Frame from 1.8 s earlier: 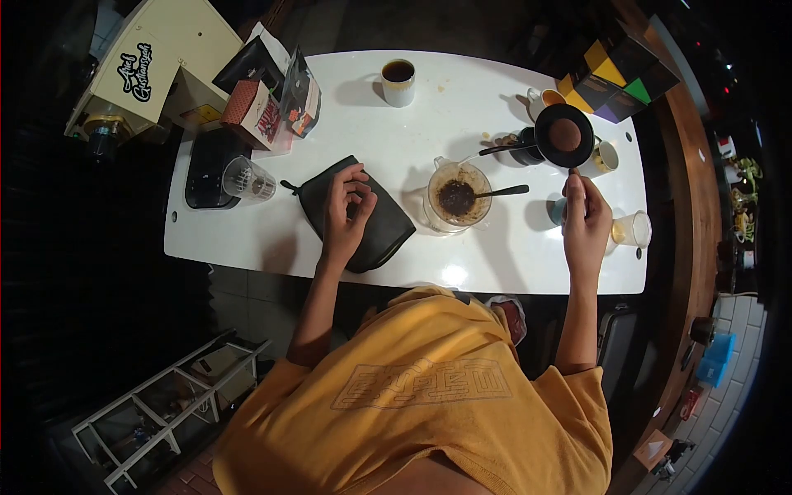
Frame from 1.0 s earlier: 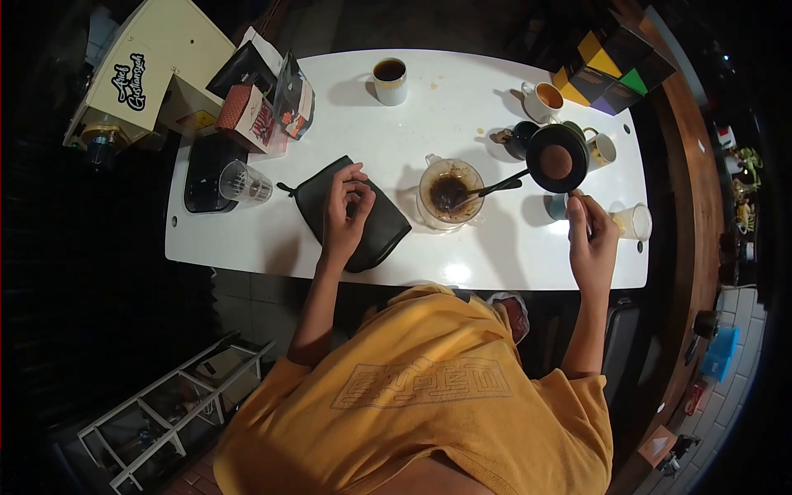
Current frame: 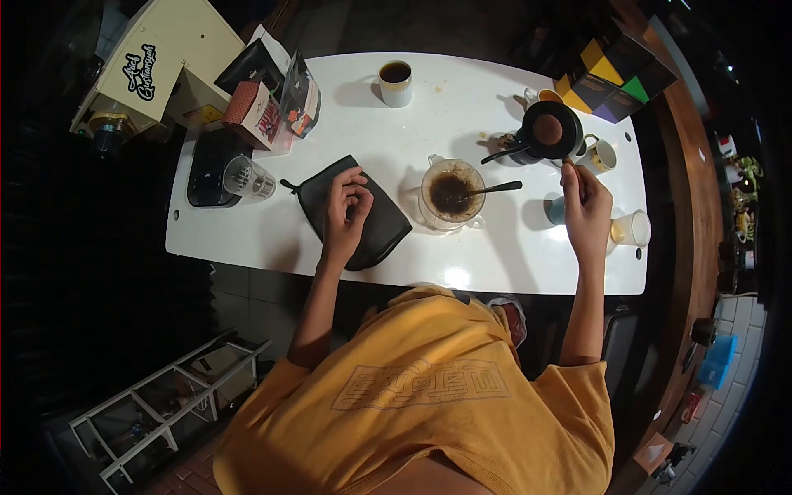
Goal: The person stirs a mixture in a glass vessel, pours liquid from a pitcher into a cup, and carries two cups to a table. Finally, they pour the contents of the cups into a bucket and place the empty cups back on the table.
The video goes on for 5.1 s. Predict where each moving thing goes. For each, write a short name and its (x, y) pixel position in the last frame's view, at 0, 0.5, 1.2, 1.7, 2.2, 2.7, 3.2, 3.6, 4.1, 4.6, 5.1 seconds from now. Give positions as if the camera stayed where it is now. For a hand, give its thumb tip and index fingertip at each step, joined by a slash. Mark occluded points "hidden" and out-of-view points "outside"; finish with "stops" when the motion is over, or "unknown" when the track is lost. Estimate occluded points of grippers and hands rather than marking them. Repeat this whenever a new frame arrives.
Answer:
black gooseneck kettle with wooden handle: (551, 131) (528, 120) (545, 137) (541, 140) (536, 141) (544, 146) (537, 169) (523, 180) (511, 190) (511, 194) (511, 198)
left hand: (371, 194)/(361, 172) (369, 199)/(358, 176) (381, 195)/(371, 173) (386, 192)/(376, 170) (379, 195)/(369, 172) (377, 196)/(367, 173) (377, 194)/(375, 178) (371, 196)/(370, 213) (362, 203)/(350, 221) (352, 202)/(332, 216) (358, 194)/(342, 210)
right hand: (566, 167)/(563, 170) (548, 154)/(545, 157) (566, 176)/(564, 176) (563, 179)/(561, 182) (558, 179)/(555, 184) (566, 176)/(560, 198) (551, 191)/(542, 208) (533, 201)/(523, 218) (517, 213)/(506, 229) unknown

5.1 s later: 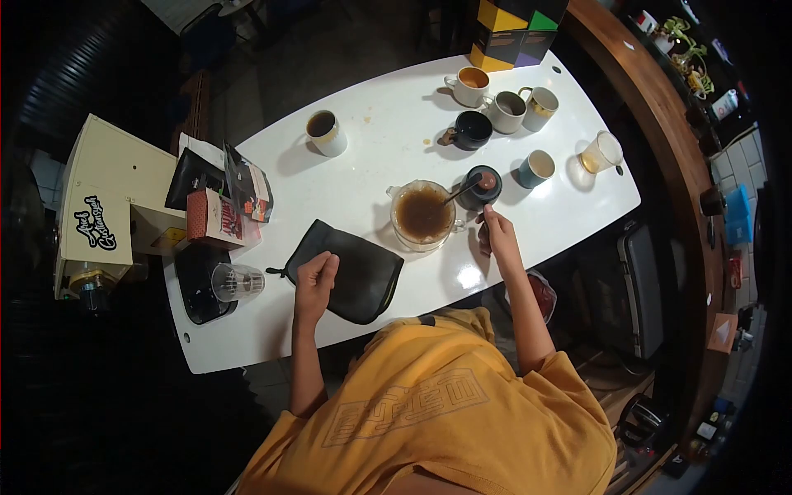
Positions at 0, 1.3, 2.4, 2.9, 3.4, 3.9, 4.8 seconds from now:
white mug with orange interior: (470, 85) (454, 59) (537, 459) outside outside (590, 471) (587, 478)
left hand: (338, 256)/(331, 277) (320, 252)/(331, 279) (523, 458)/(503, 452) outside (558, 487)/(548, 491) (593, 453)/(584, 452) (591, 467)/(583, 463)
right hand: (490, 205)/(482, 225) (455, 77)/(453, 46) (516, 468)/(555, 457) outside outside outside outside

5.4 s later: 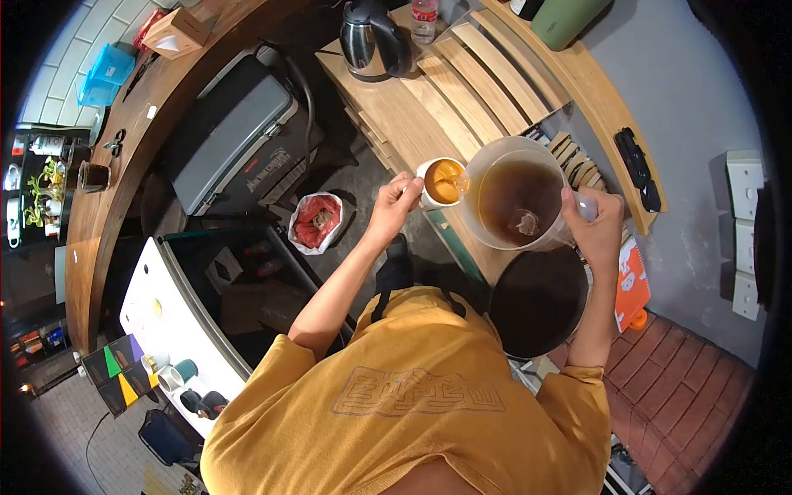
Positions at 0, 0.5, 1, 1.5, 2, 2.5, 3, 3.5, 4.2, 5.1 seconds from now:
white mug with orange interior: (443, 182) (444, 182) (446, 181) (442, 184) (443, 185) (454, 184) (441, 191) (417, 198) (424, 228) (287, 379)
translucent plastic pitcher: (516, 193) (517, 192) (520, 192) (517, 195) (522, 197) (542, 199) (537, 189) (535, 193) (537, 212) (537, 212)
left hand: (421, 181)/(415, 204) (421, 179)/(413, 204) (424, 179)/(417, 204) (419, 182)/(414, 207) (418, 184)/(412, 209) (427, 181)/(424, 207) (413, 192)/(415, 210) (390, 202)/(393, 220) (392, 237)/(398, 259) (266, 392)/(285, 393)
right hand: (564, 192)/(579, 209) (563, 190)/(576, 205) (565, 191)/(578, 202) (561, 191)/(577, 205) (570, 196)/(581, 210) (596, 211)/(588, 223) (587, 209)/(579, 219) (584, 213)/(576, 229) (604, 233)/(595, 227) (307, 408)/(264, 373)

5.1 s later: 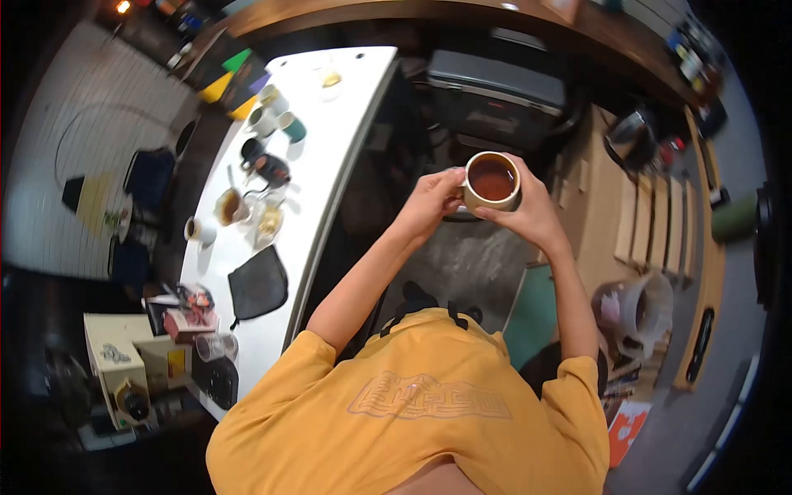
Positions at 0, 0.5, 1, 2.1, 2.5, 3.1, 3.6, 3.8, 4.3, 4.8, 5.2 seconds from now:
white mug with orange interior: (491, 182) (324, 138) (242, 114) (215, 185) (216, 190) stops
left hand: (462, 169)/(468, 189) (288, 153)/(284, 154) (200, 229)/(193, 227) (205, 271)/(204, 276) (204, 272)/(205, 276) (199, 277)/(200, 280) (209, 344)/(211, 344) (232, 409)/(232, 390) (305, 493)/(303, 486) outside outside
right hand: (478, 214)/(496, 156) (312, 164)/(315, 120) (238, 129)/(233, 104) (218, 186)/(206, 180) (218, 192)/(207, 185) (197, 176)/(186, 173) (172, 184)/(185, 177) (230, 360)/(228, 371) (290, 476)/(290, 476) outside outside

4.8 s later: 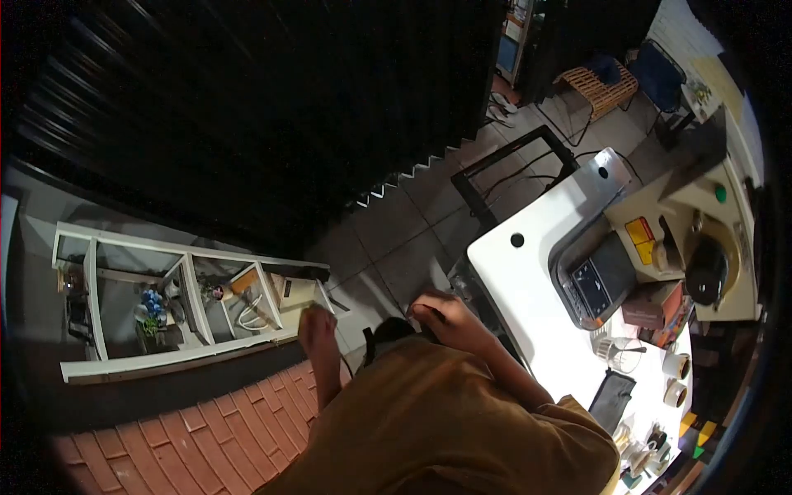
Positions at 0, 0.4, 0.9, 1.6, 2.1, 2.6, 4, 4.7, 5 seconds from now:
left hand: (322, 311)/(322, 315) (328, 148)/(331, 155) (338, 62)/(340, 65) (464, 11)/(463, 16) (508, 10)/(506, 14) (588, 44)/(586, 46) (717, 208)/(715, 206) (718, 327)/(715, 342) (693, 372)/(691, 394)
right hand: (418, 309)/(416, 311) (389, 184)/(385, 192) (360, 74)/(354, 81) (480, 14)/(473, 21) (522, 14)/(516, 18) (595, 53)/(587, 53) (714, 215)/(710, 209) (711, 322)/(705, 333) (692, 345)/(682, 355)

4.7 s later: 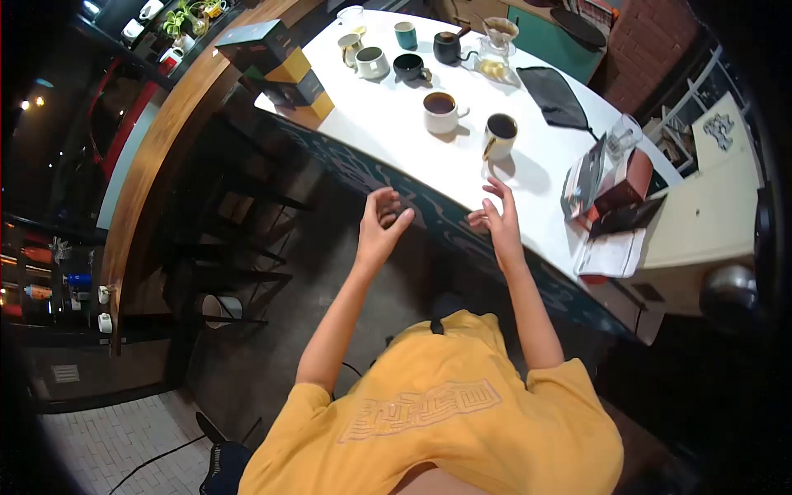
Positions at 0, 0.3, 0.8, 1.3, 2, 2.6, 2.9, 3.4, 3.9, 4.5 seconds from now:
white mug with orange interior: (441, 111) (441, 111) (438, 108) (437, 106) (439, 102) (442, 109) (442, 110) (444, 119) (423, 117) (283, 194)
white mug with gold handle: (500, 135) (500, 135) (501, 137) (504, 142) (505, 143) (506, 144) (507, 147) (499, 150) (482, 140) (360, 171)
left hand: (410, 214)/(393, 192) (445, 135)/(412, 110) (445, 127)/(431, 96) (420, 124)/(409, 110) (466, 117)/(464, 115) (441, 122)/(448, 133) (436, 123)/(443, 132) (433, 131)/(439, 140) (408, 131)/(415, 144) (277, 218)/(291, 222)
right hand: (488, 200)/(491, 182) (480, 172)/(490, 158) (491, 154)/(487, 154) (510, 159)/(501, 166) (514, 157)/(504, 170) (518, 157)/(508, 167) (517, 159)/(510, 172) (513, 160)/(501, 172) (497, 149)/(491, 165) (372, 167)/(377, 186)

